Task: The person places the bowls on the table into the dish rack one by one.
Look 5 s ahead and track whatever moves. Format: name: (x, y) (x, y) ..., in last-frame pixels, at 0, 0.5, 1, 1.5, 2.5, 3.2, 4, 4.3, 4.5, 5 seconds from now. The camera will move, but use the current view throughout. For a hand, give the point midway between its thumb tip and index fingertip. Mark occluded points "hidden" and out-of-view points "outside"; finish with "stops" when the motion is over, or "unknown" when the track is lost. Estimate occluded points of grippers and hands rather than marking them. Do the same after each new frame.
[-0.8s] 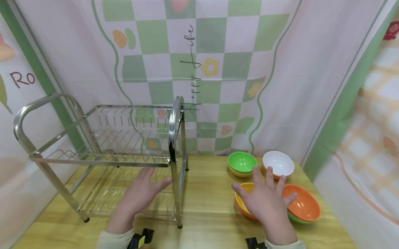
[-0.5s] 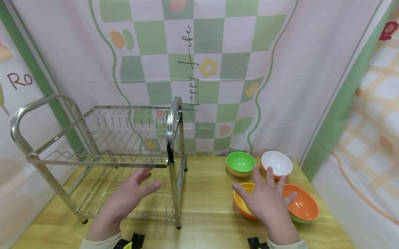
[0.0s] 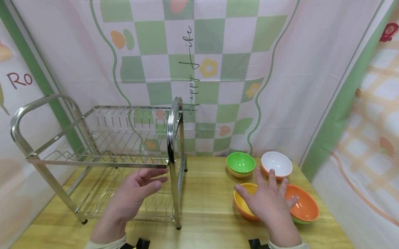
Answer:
yellow plastic bowl: (244, 199) (244, 199) (244, 199) (244, 199) (244, 199) (244, 199) (248, 199) (248, 197) (248, 195) (248, 190)
left hand: (173, 177) (184, 179) (188, 184) stops
right hand: (255, 176) (256, 177) (263, 176) (279, 179) (266, 181) (263, 187) (266, 190) (266, 188) (267, 186) (268, 183)

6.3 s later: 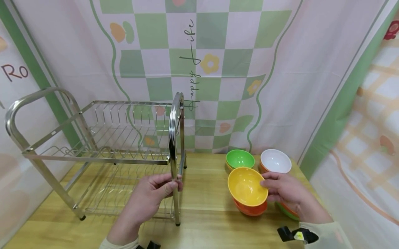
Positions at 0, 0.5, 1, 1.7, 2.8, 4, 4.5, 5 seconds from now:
yellow plastic bowl: (247, 187) (245, 193) (244, 198) (239, 205) (228, 214) (210, 231) (155, 231) (145, 210)
left hand: (188, 181) (189, 182) (182, 193) (211, 203) (216, 200) (203, 216) (154, 213) (140, 196)
right hand: (267, 180) (263, 185) (262, 189) (257, 195) (247, 201) (247, 199) (239, 196) (214, 192)

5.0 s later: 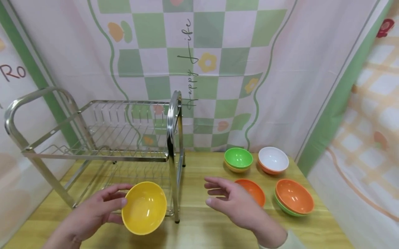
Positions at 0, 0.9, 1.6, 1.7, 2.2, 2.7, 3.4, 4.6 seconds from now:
yellow plastic bowl: (144, 207) (142, 194) (146, 183) (147, 179) (155, 167) (160, 164) (163, 166) (163, 167)
left hand: (140, 194) (137, 182) (143, 172) (145, 169) (162, 155) (169, 152) (173, 154) (169, 147)
right hand: (212, 189) (179, 180) (179, 182) stops

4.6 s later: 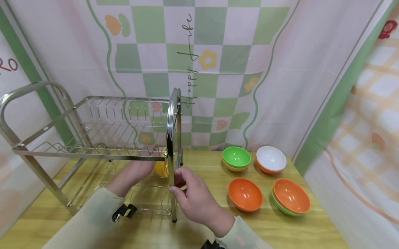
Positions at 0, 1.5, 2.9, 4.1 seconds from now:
left hand: (167, 145) (175, 170) (182, 178) (182, 177)
right hand: (178, 183) (222, 180) (271, 181) (261, 195)

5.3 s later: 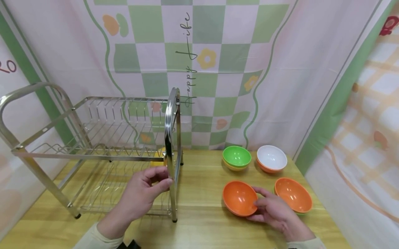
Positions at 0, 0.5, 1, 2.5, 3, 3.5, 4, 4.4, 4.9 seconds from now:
orange plastic bowl: (241, 199) (241, 198) (243, 195) (243, 202) (232, 213) (225, 219) (219, 221) (217, 224) (210, 229)
left hand: (181, 179) (181, 180) (181, 180) (202, 202) (206, 200) (206, 202) (208, 205) (206, 209) (202, 215)
right hand: (261, 196) (262, 195) (264, 192) (257, 196) (247, 203) (240, 207) (237, 209) (235, 212) (234, 202)

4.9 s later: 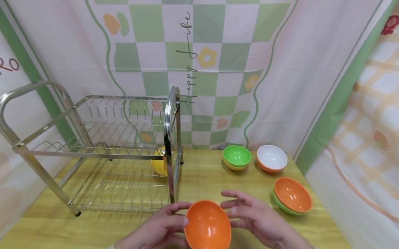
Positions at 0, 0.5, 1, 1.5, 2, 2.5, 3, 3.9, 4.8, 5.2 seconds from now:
orange plastic bowl: (208, 227) (177, 232) (149, 217) (136, 196) (129, 181) (132, 168) (135, 167) (141, 162) (144, 162) (145, 162)
left hand: (201, 214) (178, 219) (151, 199) (137, 183) (134, 172) (133, 163) (139, 158) (155, 153) stops
right hand: (233, 201) (207, 180) (186, 172) (177, 173) (173, 176) stops

